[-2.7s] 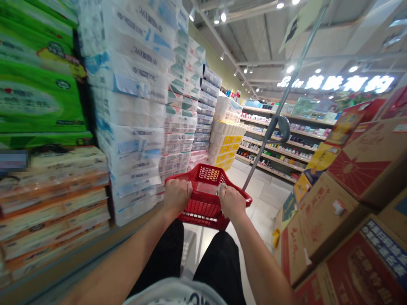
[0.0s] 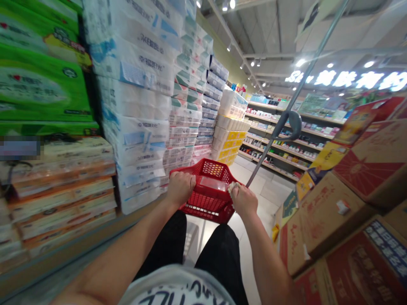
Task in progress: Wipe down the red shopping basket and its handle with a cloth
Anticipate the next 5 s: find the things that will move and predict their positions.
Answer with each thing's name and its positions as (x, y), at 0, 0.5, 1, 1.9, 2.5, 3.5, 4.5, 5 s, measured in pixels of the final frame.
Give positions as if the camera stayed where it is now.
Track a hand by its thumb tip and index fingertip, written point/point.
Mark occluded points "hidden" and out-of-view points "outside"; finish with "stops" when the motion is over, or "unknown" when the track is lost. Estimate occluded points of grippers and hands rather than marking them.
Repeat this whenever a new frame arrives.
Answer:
red shopping basket cart with pole: (211, 190) (211, 190) (211, 190) (211, 190) (206, 186) (221, 187) (221, 192) (221, 192)
crumpled whitish cloth: (232, 188) (235, 191) (238, 191) (237, 190) (219, 193) (212, 199) (201, 202) (201, 198)
left hand: (195, 180)/(192, 185) (195, 179)/(192, 184) (194, 179)/(191, 184) (194, 178)/(192, 184) (182, 164)/(183, 161) (211, 193)/(211, 188) (210, 190)/(200, 190) (207, 198)/(199, 190)
right hand: (237, 187)/(236, 192) (240, 191)/(239, 193) (240, 192)/(240, 196) (240, 188)/(239, 194) (223, 188)/(220, 192) (226, 202)/(225, 186) (211, 206)/(209, 191) (208, 205)/(206, 193)

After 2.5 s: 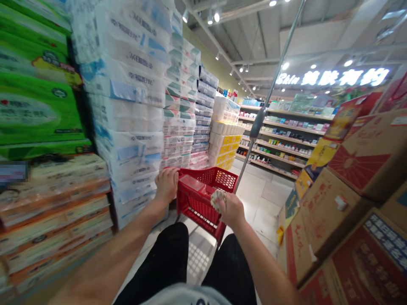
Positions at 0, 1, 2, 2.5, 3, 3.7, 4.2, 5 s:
red shopping basket cart with pole: (205, 195) (220, 195) (221, 199) (220, 200) (217, 201) stops
crumpled whitish cloth: (218, 201) (211, 208) (201, 212) (201, 208) (197, 209) (196, 213) (195, 211) (193, 208)
left hand: (178, 175)/(180, 171) (210, 203)/(210, 197) (209, 199)/(199, 199) (206, 208)/(198, 200) (204, 216)/(193, 205) (207, 207)/(192, 209) unknown
right hand: (221, 196)/(219, 200) (226, 210)/(223, 193) (211, 215)/(208, 200) (209, 215)/(205, 202) (205, 218)/(203, 205) stops

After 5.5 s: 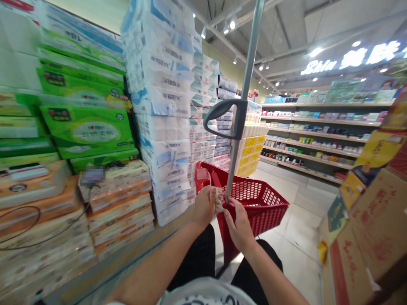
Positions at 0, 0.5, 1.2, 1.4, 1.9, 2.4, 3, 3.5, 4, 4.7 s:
crumpled whitish cloth: (218, 201) (246, 200) (231, 202) (235, 189) (231, 192) (230, 200) (226, 201) (227, 203) (230, 203) (224, 198)
left hand: (216, 191)/(221, 196) (222, 201)/(228, 191) (222, 194)/(219, 202) (222, 195)/(218, 203) (220, 195)/(218, 204) (220, 196)/(219, 204) (220, 196)/(218, 204) (221, 194)/(218, 203) (227, 200)/(225, 197) (223, 198)/(222, 197)
right hand: (228, 211)/(230, 198) (248, 198)/(248, 188) (231, 207)/(228, 201) (238, 193)/(235, 186) (232, 198)/(231, 190) (234, 202)/(228, 196) (229, 207)/(225, 200) (230, 211)/(226, 196) (238, 194)/(237, 184) (233, 188)/(228, 181)

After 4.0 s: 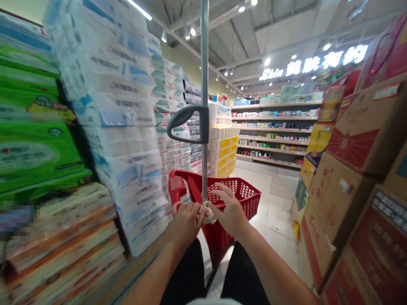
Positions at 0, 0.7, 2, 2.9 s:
red shopping basket cart with pole: (219, 202) (218, 203) (225, 199) (229, 209)
crumpled whitish cloth: (207, 213) (201, 209) (208, 190) (205, 205)
left hand: (204, 211)/(202, 208) (200, 210)/(199, 209) (203, 208)/(202, 207) (195, 200)/(199, 197)
right hand: (213, 203)/(210, 192) (206, 199)/(199, 192) (217, 190)/(208, 182) (212, 203)/(200, 197)

